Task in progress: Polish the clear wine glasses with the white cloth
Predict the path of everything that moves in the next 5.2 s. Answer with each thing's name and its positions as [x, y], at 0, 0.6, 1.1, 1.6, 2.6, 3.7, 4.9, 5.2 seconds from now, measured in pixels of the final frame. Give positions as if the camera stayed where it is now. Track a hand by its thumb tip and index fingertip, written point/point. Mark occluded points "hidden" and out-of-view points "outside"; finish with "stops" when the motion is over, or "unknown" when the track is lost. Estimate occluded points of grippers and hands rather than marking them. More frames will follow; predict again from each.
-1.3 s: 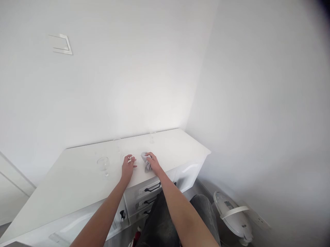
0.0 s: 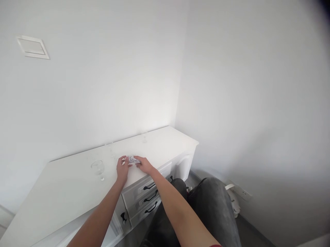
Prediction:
white cloth: [134, 161] [132, 159] [135, 160] [138, 162] [141, 153] stops
clear wine glass: [130, 161] [130, 159] [133, 159] [134, 161] [138, 153] stops
left hand: [127, 157]/[127, 157] [128, 157]/[127, 155] [132, 157]/[131, 157] [134, 158]/[130, 160] [136, 149]/[136, 152] [139, 151]/[137, 150] [140, 154]/[137, 149] [137, 150]/[137, 150]
right hand: [136, 165]/[133, 158] [133, 166]/[135, 162] [134, 169]/[134, 157] [139, 162]/[138, 155] [142, 157]/[139, 149] [144, 155]/[143, 150] stops

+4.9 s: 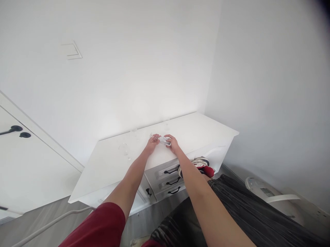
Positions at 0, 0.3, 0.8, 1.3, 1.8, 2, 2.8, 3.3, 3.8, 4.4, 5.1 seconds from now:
white cloth: [164, 141] [163, 141] [165, 141] [163, 140] [166, 140] [166, 140] [168, 139] [180, 133] [160, 140] stops
left hand: [160, 140]/[158, 136] [158, 136]/[158, 137] [160, 139]/[160, 138] [159, 139]/[160, 137] [159, 139]/[158, 136] [159, 142]/[157, 142] [162, 145]/[161, 147] stops
right hand: [167, 141]/[164, 137] [165, 141]/[163, 137] [168, 140]/[166, 137] [164, 138]/[164, 136] [167, 135]/[167, 137] [166, 137]/[166, 138] [174, 134]/[173, 135] [177, 134]/[176, 134] [162, 145]/[160, 139] stops

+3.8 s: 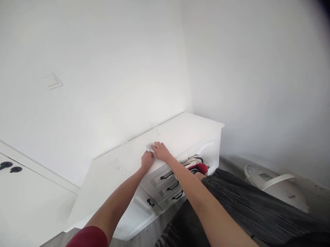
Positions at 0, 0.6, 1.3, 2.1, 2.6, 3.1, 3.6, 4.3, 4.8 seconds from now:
right hand: [154, 152]/[152, 146] [156, 150]/[152, 144] [155, 152]/[151, 145] [157, 149]/[154, 141] [156, 152]/[151, 146] [158, 150]/[155, 143] [157, 151]/[152, 146] [158, 148]/[155, 140] [158, 148]/[154, 139]

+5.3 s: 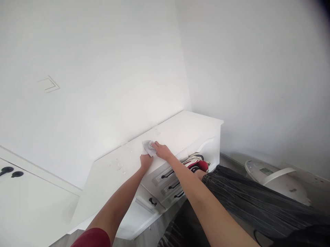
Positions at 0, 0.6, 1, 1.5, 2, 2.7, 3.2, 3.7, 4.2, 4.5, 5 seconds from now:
white cloth: [149, 148] [149, 148] [155, 143] [150, 147] [151, 147] [151, 148] [152, 148] [153, 146] [153, 145] [156, 140] [154, 144]
clear wine glass: [147, 148] [148, 149] [153, 144] [148, 147] [149, 148] [149, 149] [149, 148] [150, 147] [150, 147] [148, 144] [148, 145]
left hand: [150, 154]/[151, 155] [152, 153]/[151, 154] [151, 151]/[152, 153] [150, 153]/[151, 153] [152, 154]/[152, 155] [152, 153]/[152, 153] [150, 152]/[153, 153] [150, 152]/[153, 152] [152, 151]/[154, 155] [149, 150]/[150, 150] [149, 147]/[152, 154]

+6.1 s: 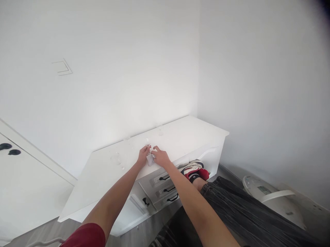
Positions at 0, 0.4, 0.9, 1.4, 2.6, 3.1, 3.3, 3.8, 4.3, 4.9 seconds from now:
white cloth: [151, 158] [149, 160] [150, 160] [165, 144] [170, 146] [171, 146] [171, 147] [169, 144] [165, 146] [155, 150]
clear wine glass: [148, 146] [149, 148] [149, 145] [161, 133] [159, 129] stops
clear wine glass: [117, 161] [117, 161] [117, 161] [117, 161] [117, 161] [117, 161] [116, 161] [143, 150] [156, 149] [151, 149]
left hand: [150, 147]/[151, 150] [152, 147]/[153, 149] [154, 148]/[154, 148] [151, 148]/[152, 148] [152, 152]/[153, 156] [110, 170]/[115, 170] [114, 164]/[121, 163] [141, 152]/[140, 150] [154, 149]/[152, 145] [151, 149]/[149, 144]
right hand: [155, 158]/[151, 155] [153, 159]/[149, 156] [154, 158]/[153, 156] [169, 143]/[168, 140] [175, 145]/[174, 142] [176, 146]/[175, 145] [176, 146]/[175, 145] [175, 146]/[172, 140] [169, 147]/[167, 145] [157, 148]/[157, 148]

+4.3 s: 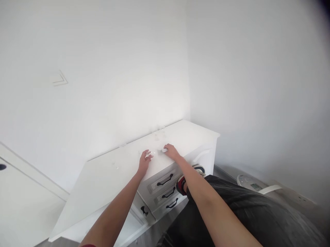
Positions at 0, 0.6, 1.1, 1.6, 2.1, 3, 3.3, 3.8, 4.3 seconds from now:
white cloth: [161, 151] [152, 155] [151, 158] [155, 156] [153, 156] [158, 155] [155, 157] [163, 147] [156, 153]
left hand: [151, 155]/[148, 151] [147, 154]/[145, 150] [145, 153]/[148, 154] [152, 156]/[151, 152] [147, 154]/[150, 151] [150, 156]/[149, 150] [149, 155]/[150, 156] [150, 155]/[143, 148] [155, 158]/[154, 164]
right hand: [165, 152]/[163, 150] [153, 154]/[154, 153] [150, 162]/[153, 156] [157, 152]/[159, 153] [152, 158]/[156, 154] [156, 155]/[160, 154] [153, 160]/[158, 157] [160, 147]/[164, 147] [153, 154]/[155, 149]

